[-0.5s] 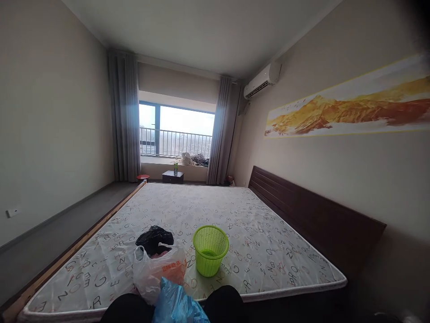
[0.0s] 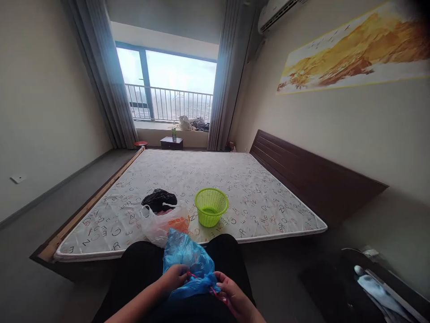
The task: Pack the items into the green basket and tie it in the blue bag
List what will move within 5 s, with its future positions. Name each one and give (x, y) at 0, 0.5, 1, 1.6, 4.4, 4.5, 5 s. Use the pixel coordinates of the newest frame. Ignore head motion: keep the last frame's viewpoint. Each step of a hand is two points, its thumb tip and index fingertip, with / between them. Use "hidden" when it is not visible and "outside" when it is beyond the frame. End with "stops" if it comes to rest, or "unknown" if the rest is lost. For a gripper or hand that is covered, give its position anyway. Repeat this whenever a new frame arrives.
blue plastic bag with red drawstring: (188, 263) (192, 261) (198, 257) (196, 259) (170, 285) (165, 288) (156, 251)
left hand: (195, 277)/(187, 283) (185, 247)/(196, 256) (204, 272)/(204, 262) (199, 265)/(197, 258) unknown
right hand: (215, 286)/(212, 278) (215, 259)/(213, 265) (224, 254)/(222, 260) (212, 268)/(211, 259) (198, 273)/(195, 248) (195, 270)/(189, 258) (200, 262)/(200, 266)

